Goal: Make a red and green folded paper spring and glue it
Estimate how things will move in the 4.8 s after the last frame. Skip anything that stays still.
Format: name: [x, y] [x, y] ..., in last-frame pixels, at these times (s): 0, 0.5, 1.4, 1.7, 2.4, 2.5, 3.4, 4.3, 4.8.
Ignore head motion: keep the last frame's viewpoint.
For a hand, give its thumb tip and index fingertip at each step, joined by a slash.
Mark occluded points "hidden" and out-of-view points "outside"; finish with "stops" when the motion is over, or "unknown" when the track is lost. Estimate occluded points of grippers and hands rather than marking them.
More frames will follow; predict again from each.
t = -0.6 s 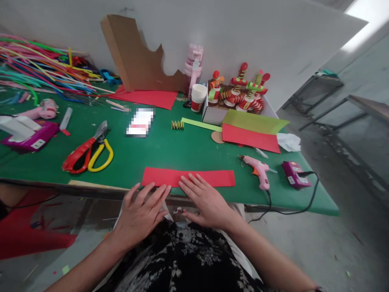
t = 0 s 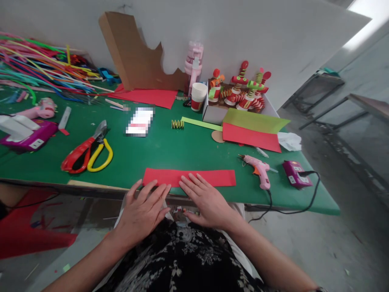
folded red paper strip: [189, 178] [191, 178] [189, 178] [193, 180] [190, 182] [190, 183] [187, 189] [196, 208] [178, 191]
left hand: [169, 204]/[175, 187] [144, 199]/[152, 180] [165, 203]/[156, 172] [159, 206]/[156, 173] [164, 212]/[165, 178] [165, 213]/[166, 179] [169, 204]/[182, 195] unknown
right hand: [185, 214]/[178, 182] [186, 212]/[178, 182] [183, 216]/[177, 184] [171, 222]/[172, 181] [190, 218]/[197, 179] [203, 215]/[209, 179] [218, 213]/[206, 214] [242, 175]/[233, 179] [236, 179]/[236, 167]

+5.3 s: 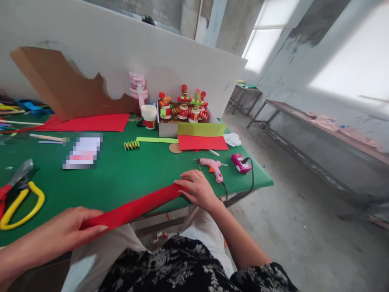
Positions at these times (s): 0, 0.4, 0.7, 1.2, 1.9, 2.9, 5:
folded red paper strip: [141, 206] [141, 204] [142, 197] [134, 203] [138, 199] [137, 197] [133, 198]
left hand: [111, 224]/[94, 238] [111, 220]/[98, 235] [112, 208]/[119, 191] [114, 224]/[132, 211] [104, 214]/[118, 206] unknown
right hand: [178, 190]/[173, 182] [176, 191]/[170, 188] [175, 195]/[172, 202] [177, 206]/[167, 197] [172, 199]/[163, 196] [181, 186]/[182, 191] [184, 183]/[187, 190]

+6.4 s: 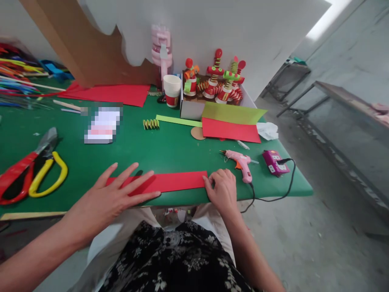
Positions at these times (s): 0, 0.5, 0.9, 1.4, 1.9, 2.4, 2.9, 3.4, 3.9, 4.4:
left hand: [123, 199]/[158, 192] [128, 196]/[158, 191] [133, 196]/[158, 193] [133, 197]/[158, 192] [132, 200]/[158, 196] [130, 199]/[157, 195] [133, 196]/[159, 191] [70, 201]/[123, 192] [127, 212]/[136, 181] [145, 204]/[133, 173]
right hand: [204, 176]/[209, 186] [204, 175]/[209, 185] [174, 212]/[168, 193] [158, 221]/[159, 193] [164, 217]/[165, 191] [202, 205]/[201, 184] [146, 233]/[153, 189] [150, 225]/[152, 189] [152, 223]/[149, 192] [158, 215]/[154, 190]

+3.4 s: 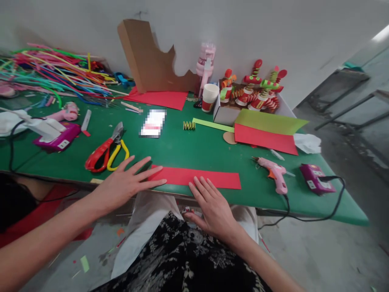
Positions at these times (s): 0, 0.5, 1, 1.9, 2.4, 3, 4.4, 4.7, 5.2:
left hand: [130, 180]/[165, 181] [173, 197]/[185, 172] [183, 194]/[174, 166] [156, 192]/[155, 165] [160, 196]/[154, 165] [181, 188]/[184, 161] [169, 181]/[167, 159] [104, 147]/[95, 140] [93, 161]/[104, 144]
right hand: [186, 213]/[189, 183] [187, 212]/[186, 184] [192, 206]/[190, 184] [134, 223]/[145, 177] [198, 204]/[208, 173] [208, 191]/[212, 167] [230, 186]/[233, 164] [201, 190]/[200, 169] [170, 175]/[171, 157]

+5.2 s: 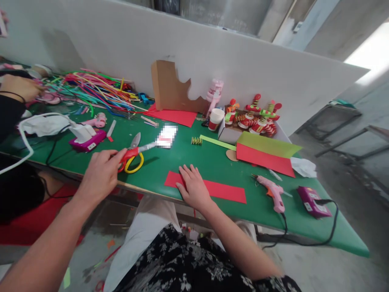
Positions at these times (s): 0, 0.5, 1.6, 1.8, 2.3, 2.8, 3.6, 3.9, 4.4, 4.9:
red utility knife: [132, 152] [145, 173] [143, 183] [142, 184] [148, 185] [148, 185] [153, 187] [153, 187] [158, 187] [163, 188]
left hand: [118, 162]/[127, 149] [124, 181]/[144, 166] [117, 190]/[142, 182] [118, 190]/[143, 182] [120, 193]/[147, 182] [121, 193]/[147, 183] [126, 197]/[152, 184] [128, 197]/[154, 184] [133, 197]/[158, 185] [137, 199]/[161, 186]

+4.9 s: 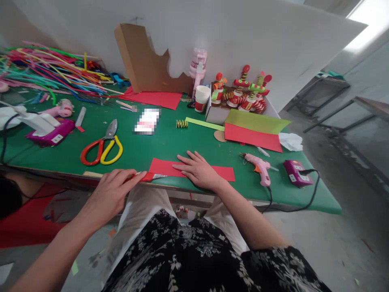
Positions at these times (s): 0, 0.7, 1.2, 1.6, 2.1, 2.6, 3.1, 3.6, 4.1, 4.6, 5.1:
folded red paper strip: [190, 171] [188, 171] [188, 171] [188, 172] [188, 172] [188, 172] [187, 172] [187, 172] [187, 172] [187, 172] [180, 171]
red utility knife: [148, 176] [151, 176] [150, 176] [149, 177] [153, 178] [155, 179] [161, 179] [162, 181] [168, 180] [171, 181] [157, 178]
left hand: [118, 190]/[145, 174] [125, 188]/[150, 174] [122, 188]/[148, 174] [122, 190]/[149, 175] [125, 191]/[151, 176] [129, 192]/[155, 176] [132, 192]/[159, 176] [137, 191]/[162, 177] [143, 191]/[168, 177] [147, 191]/[171, 177] [129, 189]/[155, 175]

